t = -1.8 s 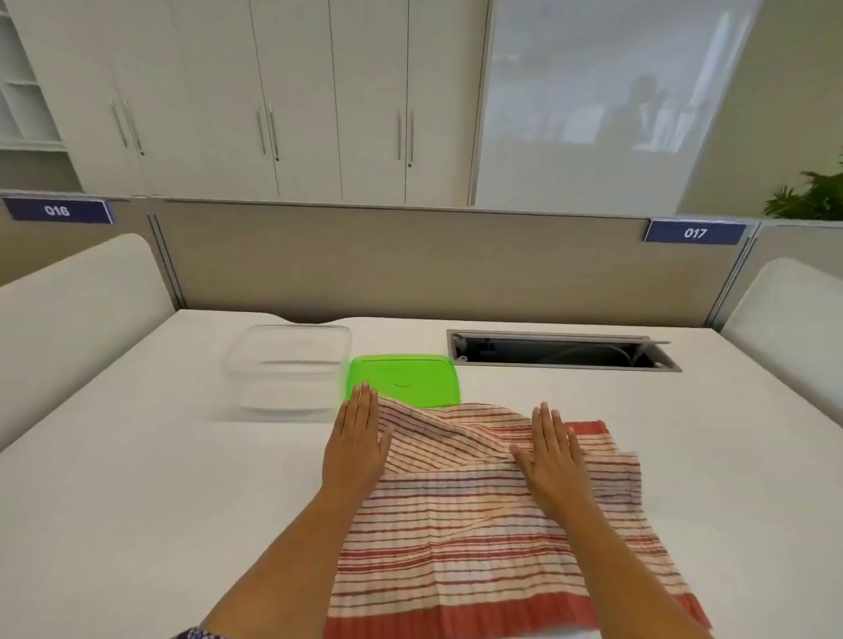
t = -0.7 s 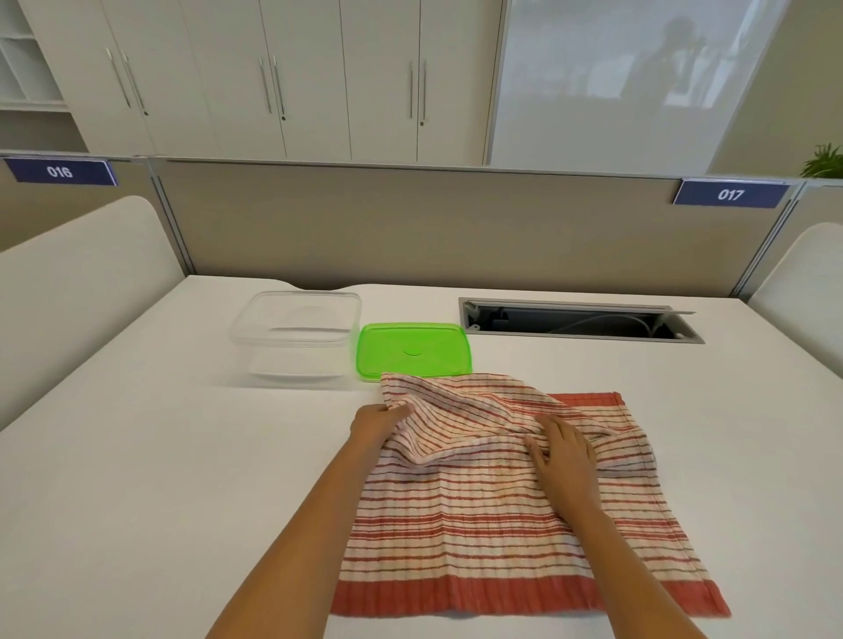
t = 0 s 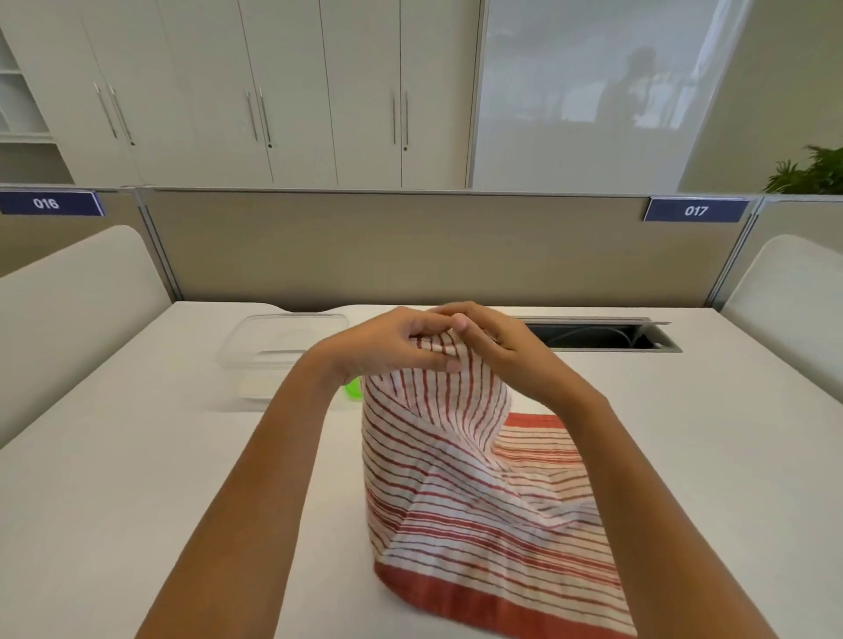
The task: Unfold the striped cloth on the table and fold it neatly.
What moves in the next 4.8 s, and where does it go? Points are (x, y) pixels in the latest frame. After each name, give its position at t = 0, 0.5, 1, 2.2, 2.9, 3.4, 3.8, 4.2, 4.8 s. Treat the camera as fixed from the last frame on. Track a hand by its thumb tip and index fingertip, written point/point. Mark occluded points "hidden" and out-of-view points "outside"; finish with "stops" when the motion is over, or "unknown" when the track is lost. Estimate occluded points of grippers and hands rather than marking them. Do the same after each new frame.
red and white striped cloth: (474, 494) (457, 473) (386, 436) (445, 445) (442, 443) (437, 436) (407, 375) (467, 349) (492, 381)
left hand: (467, 354)/(481, 332) (390, 346)/(390, 340) (234, 320)/(223, 315) (413, 284)/(415, 272) (425, 279)/(432, 280) (399, 243)/(398, 238) (313, 184)/(325, 190) (369, 151)/(383, 147) (457, 248)/(454, 227)
right hand: (450, 319)/(427, 314) (487, 319)/(498, 326) (568, 304)/(581, 297) (450, 292)/(431, 278) (447, 282)/(441, 271) (449, 307)/(449, 297) (528, 237)/(547, 222) (542, 185)/(560, 140) (506, 94)/(512, 110)

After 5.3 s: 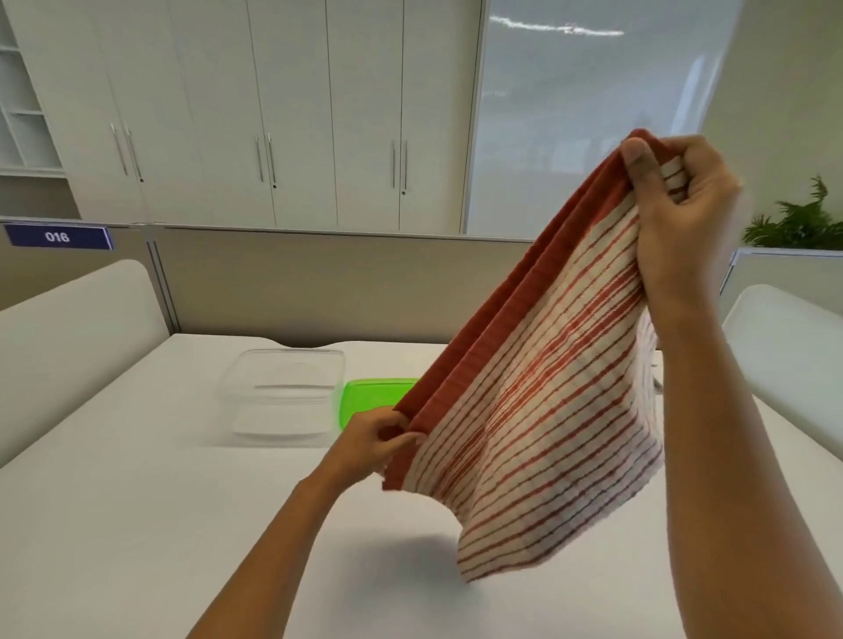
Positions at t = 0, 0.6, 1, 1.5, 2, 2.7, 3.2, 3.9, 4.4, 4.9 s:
red and white striped cloth: (547, 382) (495, 374) (463, 436) (438, 419) (421, 444) (424, 448) (418, 437) (420, 443) (418, 444) (430, 429)
left hand: (432, 441)/(420, 439) (275, 317)/(282, 310) (290, 330)/(291, 320) (396, 305)/(391, 301) (428, 308)/(426, 301) (424, 327)/(428, 311) (425, 326)/(429, 313) (427, 328)/(434, 316) (442, 320)/(445, 306) (400, 306)/(405, 277)
right hand: (642, 129)/(637, 144) (686, 256)/(677, 259) (622, 311)/(623, 316) (477, 320)/(483, 314) (434, 319)/(442, 312) (440, 329)/(441, 323) (438, 331)/(437, 323) (443, 334)/(441, 320) (439, 322)/(442, 313) (460, 375)/(463, 370)

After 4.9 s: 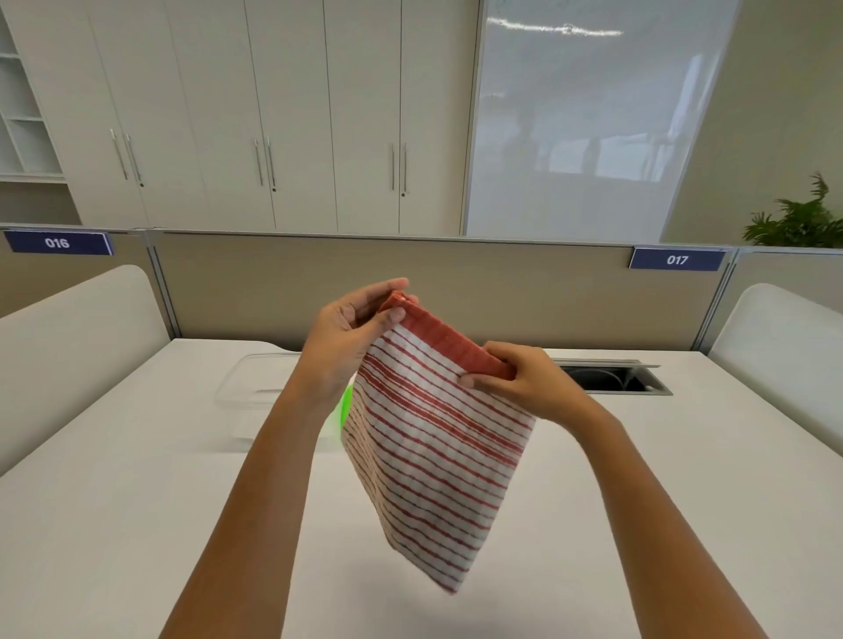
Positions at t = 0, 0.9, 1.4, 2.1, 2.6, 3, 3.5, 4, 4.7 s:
red and white striped cloth: (432, 435) (441, 520) (437, 543) (449, 527) (450, 536) (449, 542) (450, 512) stops
left hand: (401, 311)/(406, 281) (377, 432)/(374, 426) (381, 480)/(376, 498) (384, 484)/(372, 478) (387, 514)/(382, 483) (357, 567)/(406, 533) (398, 526)/(407, 519) (379, 498)/(389, 487) (383, 491)/(389, 494)
right hand: (461, 380)/(465, 375) (492, 442)/(496, 429) (491, 497)/(495, 499) (503, 492)/(510, 483) (510, 524)/(519, 503) (526, 578)/(503, 571) (526, 532)/(514, 530) (518, 490)/(512, 493) (513, 489)/(513, 489)

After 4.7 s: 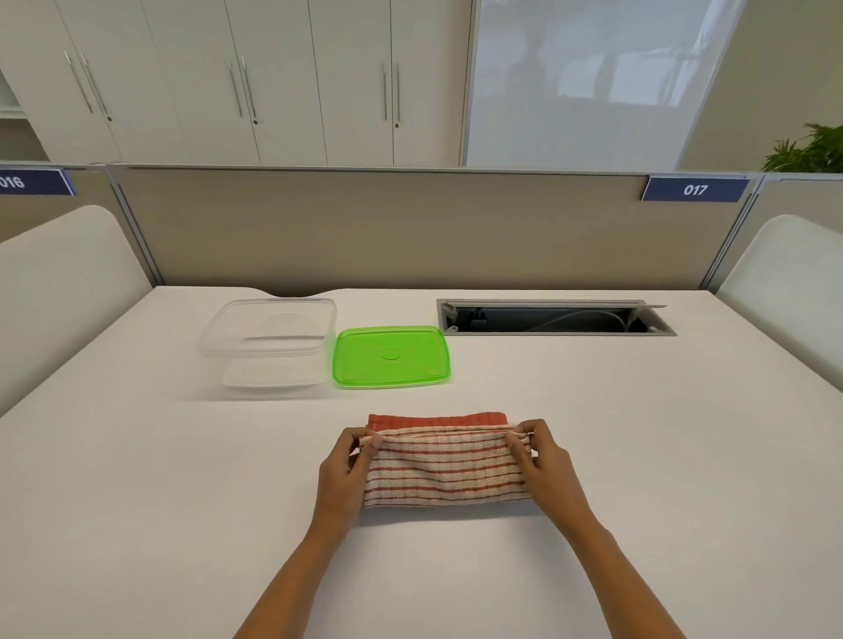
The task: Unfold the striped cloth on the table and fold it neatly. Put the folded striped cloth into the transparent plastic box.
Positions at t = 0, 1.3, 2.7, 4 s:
red and white striped cloth: (443, 462) (442, 454) (443, 465) (290, 307)
left hand: (375, 437)/(381, 440) (368, 417)/(373, 422) (375, 456)/(357, 443) (244, 286)/(230, 281)
right hand: (508, 433)/(509, 433) (501, 411)/(502, 407) (497, 445)/(515, 441) (339, 287)/(340, 272)

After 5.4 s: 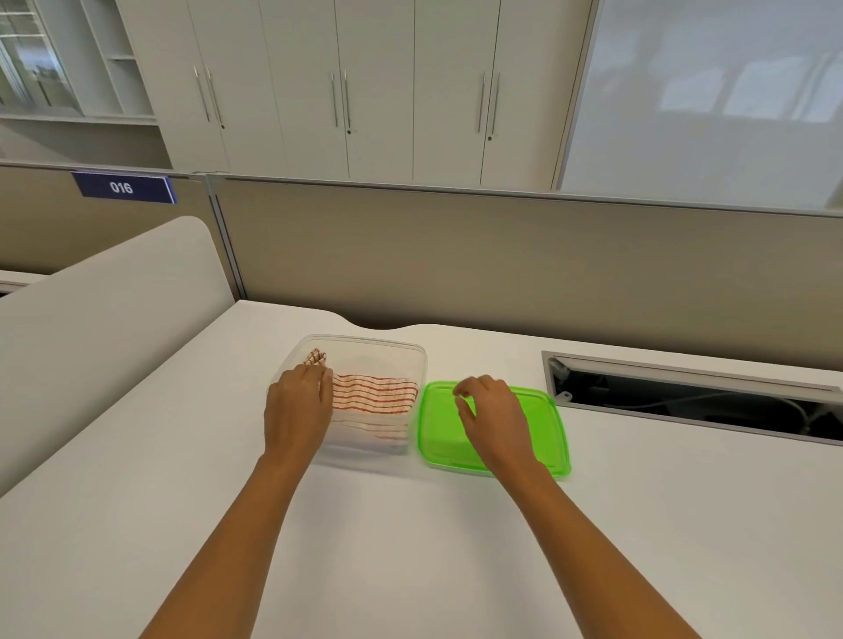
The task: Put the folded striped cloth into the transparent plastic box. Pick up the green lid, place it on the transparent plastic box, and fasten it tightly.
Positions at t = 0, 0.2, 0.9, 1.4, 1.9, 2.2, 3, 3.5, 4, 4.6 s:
green plastic lid: (485, 430) (485, 430) (510, 432) (465, 416) (377, 380) (357, 382) stops
left hand: (327, 372)/(321, 367) (342, 396)/(336, 381) (381, 408)/(377, 388) (382, 384)/(387, 409) (295, 359)/(295, 351) (284, 359)/(282, 353) (290, 336)/(293, 342) (305, 334)/(311, 336) (306, 334)/(307, 347) (302, 332)/(303, 346)
right hand: (461, 402)/(458, 394) (488, 462)/(490, 445) (540, 452)/(535, 434) (554, 377)/(576, 330) (463, 413)/(454, 381) (424, 410)/(428, 383) (429, 352)/(436, 353) (427, 354)/(423, 356) stops

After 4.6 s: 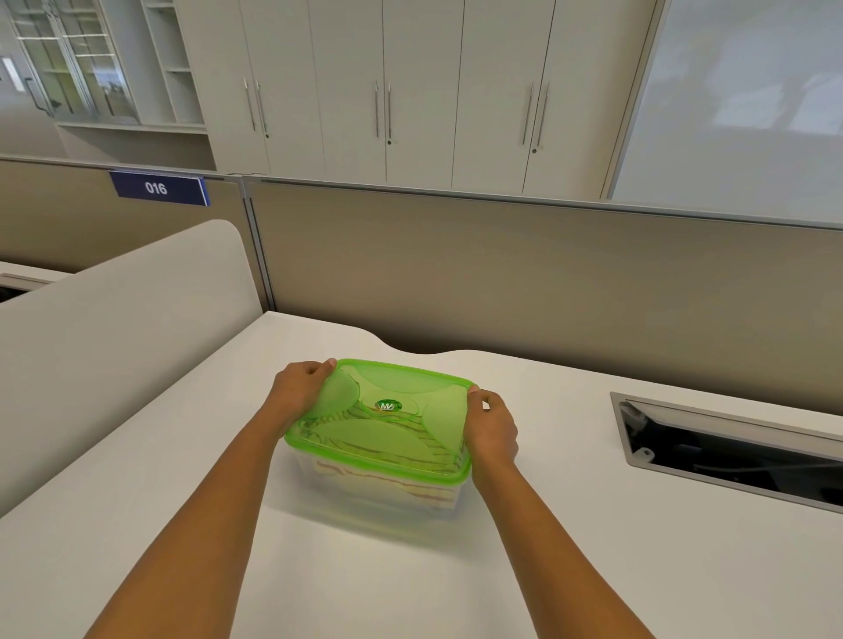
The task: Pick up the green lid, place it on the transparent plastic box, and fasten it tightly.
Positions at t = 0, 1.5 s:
left hand: (332, 356)/(332, 371) (288, 384)/(285, 408)

